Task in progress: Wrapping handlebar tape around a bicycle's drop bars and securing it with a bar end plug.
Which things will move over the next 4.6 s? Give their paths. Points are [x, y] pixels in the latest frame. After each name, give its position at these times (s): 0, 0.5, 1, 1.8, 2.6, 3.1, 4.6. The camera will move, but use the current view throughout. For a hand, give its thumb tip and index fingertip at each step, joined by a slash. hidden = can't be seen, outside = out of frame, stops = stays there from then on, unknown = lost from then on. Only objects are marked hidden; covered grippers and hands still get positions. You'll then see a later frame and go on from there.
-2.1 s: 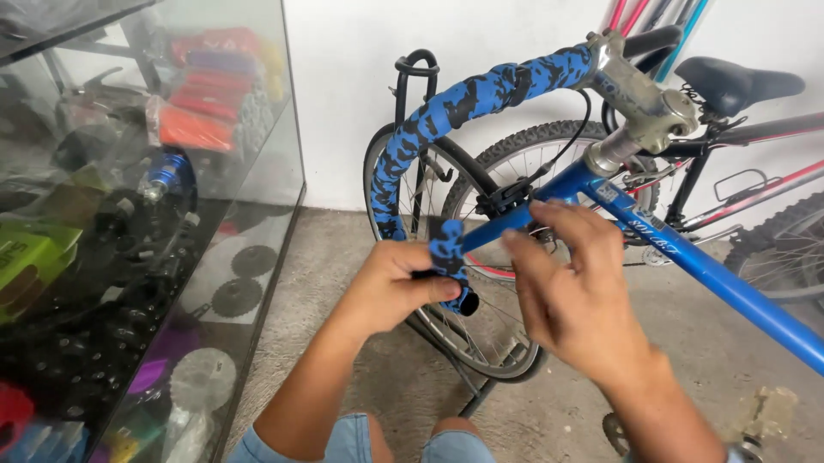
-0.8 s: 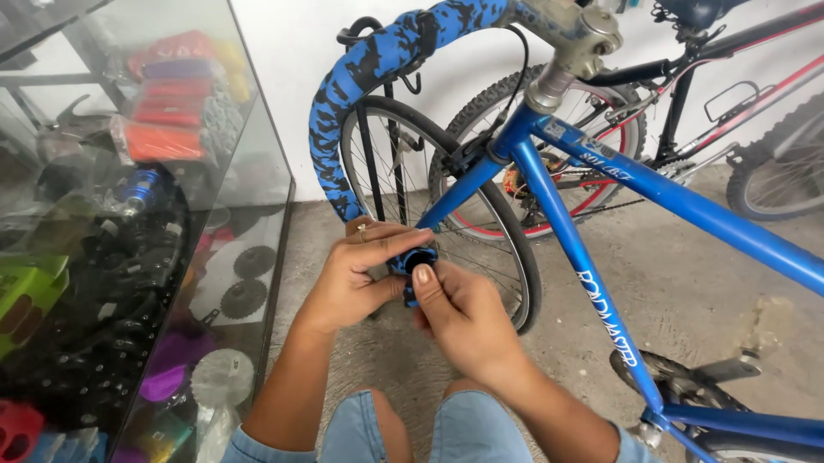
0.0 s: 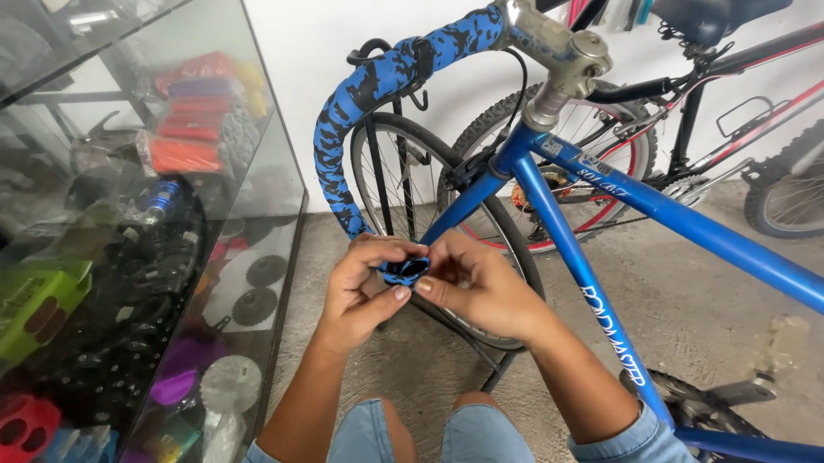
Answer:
blue and black camouflage handlebar tape: [354, 96] [353, 96] [345, 102] [330, 137] [329, 153] [328, 146] [338, 114]
left hand: [411, 294]/[410, 258] [398, 287]/[390, 287] [400, 281]/[390, 273] [412, 280]/[406, 276] [406, 276]/[397, 262] [397, 272]/[400, 272] [407, 276]/[409, 263]
right hand: [415, 284]/[422, 280] [406, 283]/[405, 253] [403, 285]/[406, 271] [431, 282]/[426, 266] [418, 281]/[418, 271] [412, 273]/[410, 265] [407, 282]/[425, 270]

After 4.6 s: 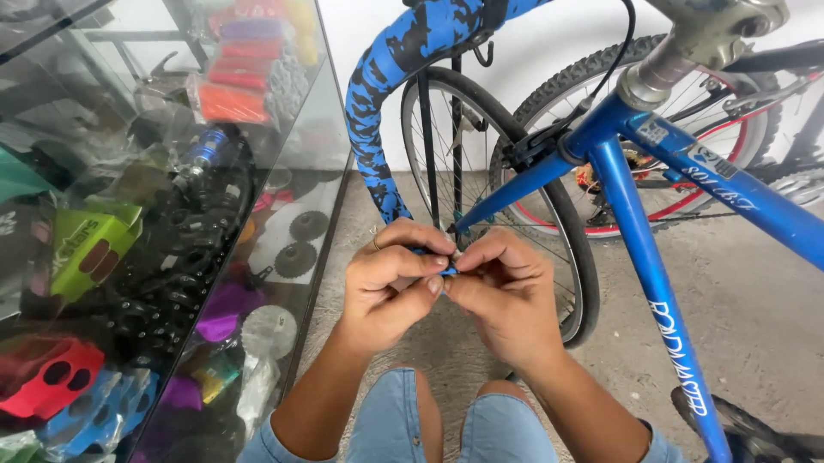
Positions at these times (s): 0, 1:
left hand: [443, 278]/[447, 264] [434, 292]/[435, 283]

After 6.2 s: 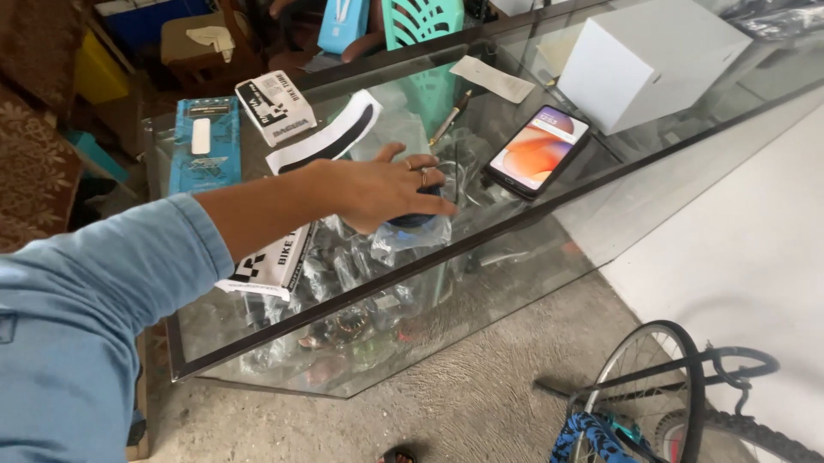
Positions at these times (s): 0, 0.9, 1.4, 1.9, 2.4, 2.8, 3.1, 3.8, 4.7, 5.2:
silver bar end plug: hidden [435, 197] [427, 191] [489, 359] outside outside outside outside outside outside
clear plastic bag with tape roll: [409, 212] [340, 69] [298, 138] hidden hidden hidden hidden hidden hidden hidden
left hand: [365, 219]/[450, 206] [394, 76]/[390, 25] [418, 209]/[425, 190] unknown

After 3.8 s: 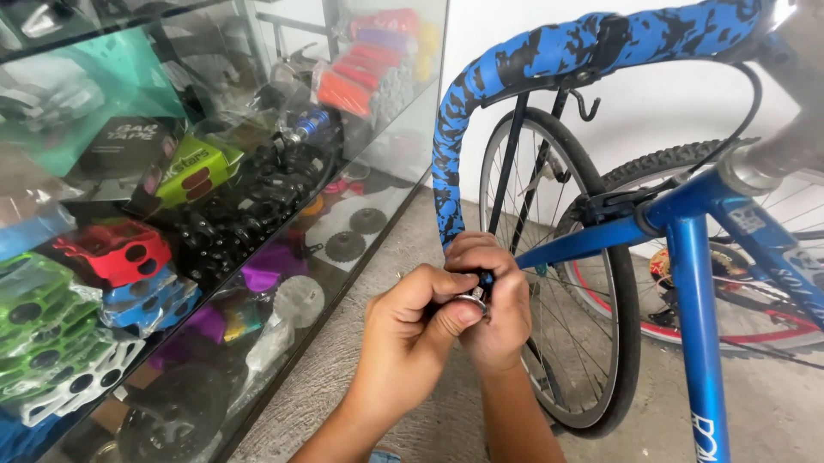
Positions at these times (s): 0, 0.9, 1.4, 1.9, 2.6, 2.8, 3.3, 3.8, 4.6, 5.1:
silver bar end plug: [470, 302] [471, 288] [461, 271] [462, 269] [457, 286] [457, 288] [461, 292] [471, 289] stops
left hand: [474, 306]/[469, 288] [475, 296]/[473, 231] [461, 284]/[472, 231] [467, 241]/[450, 230] [479, 295]/[473, 246] [477, 289]/[470, 248] [486, 292]/[473, 253] [478, 297]/[470, 282] [482, 297]/[453, 274] [476, 293]/[478, 250]
right hand: [515, 277]/[458, 273] [481, 316]/[457, 273] [466, 321]/[445, 299] [468, 307]/[437, 296] [517, 310]/[444, 276] [513, 310]/[443, 281] [502, 304]/[444, 294] [504, 271]/[445, 272] [532, 314]/[448, 277] [477, 294]/[448, 285]

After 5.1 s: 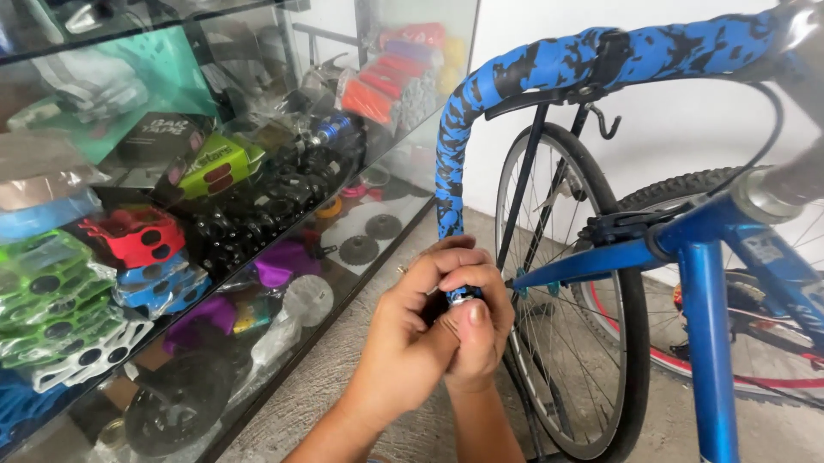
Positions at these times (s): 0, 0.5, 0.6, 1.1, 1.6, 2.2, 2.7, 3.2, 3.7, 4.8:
blue road bicycle: [772, 270] [772, 270] [772, 270] [772, 270] [772, 270] [772, 270] [772, 270] [772, 270] [772, 270] [819, 328]
blue and black camouflage handlebar tape: [496, 80] [496, 80] [496, 80] [496, 80] [496, 80] [496, 80] [496, 80] [496, 80] [496, 80] [575, 106]
silver bar end plug: [465, 302] [452, 288] [449, 285] [461, 296] [456, 296] [447, 295] [464, 307] [475, 286] [475, 286] [494, 242]
left hand: [474, 304]/[480, 258] [473, 284]/[476, 260] [470, 284]/[473, 256] [454, 288]/[476, 253] [470, 307]/[471, 263] [456, 310]/[469, 241] [520, 282]/[469, 311] [498, 138]/[488, 103] [507, 174]/[487, 174] [551, 186]/[529, 178]
right hand: [474, 304]/[446, 293] [484, 294]/[427, 281] [487, 292]/[423, 279] [547, 308]/[443, 277] [479, 362]/[439, 275] [504, 295]/[490, 264] [601, 354]/[558, 312] [507, 233]/[474, 231] [486, 282]/[480, 285] [741, 197]/[801, 173]

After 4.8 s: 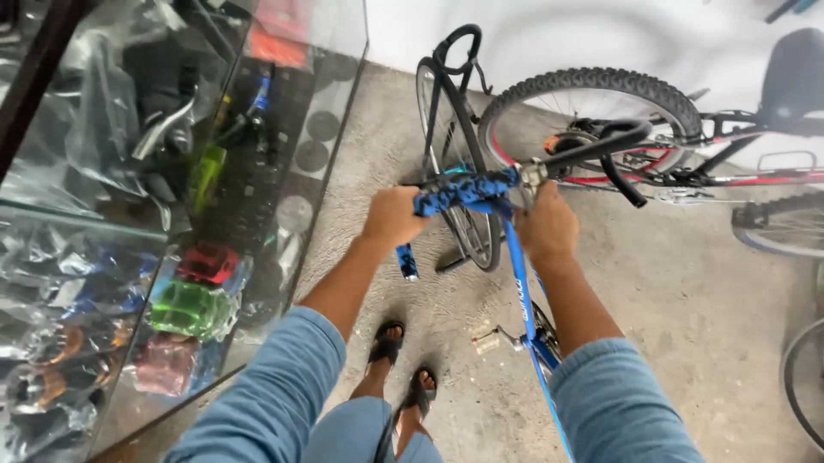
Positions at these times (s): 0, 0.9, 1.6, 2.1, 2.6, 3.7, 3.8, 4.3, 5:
blue road bicycle: [525, 277] [533, 270] [580, 266] [586, 262] [587, 265] [582, 266] [585, 263] [578, 274] [590, 301]
blue and black camouflage handlebar tape: [438, 199] [461, 191] [477, 191] [467, 192] [485, 186] [468, 198] [470, 199] [485, 192] [518, 190]
silver bar end plug: [411, 275] [420, 271] [450, 272] [457, 265] [455, 266] [454, 273] [459, 272] [447, 276] [453, 286]
left hand: [434, 221]/[423, 212] [450, 225]/[436, 218] [462, 222]/[449, 214] [488, 163]/[461, 156] [480, 224]/[452, 175] [458, 225]/[441, 221] [463, 222]/[446, 218] [475, 218]/[465, 214] [488, 232]/[466, 225]
right hand: [516, 215]/[541, 200] [523, 220]/[545, 201] [539, 214]/[551, 194] [540, 218]/[554, 189] [540, 217]/[555, 188] [622, 113]/[626, 120] [632, 106]/[631, 117] [580, 284]/[577, 323] [596, 354]/[588, 351]

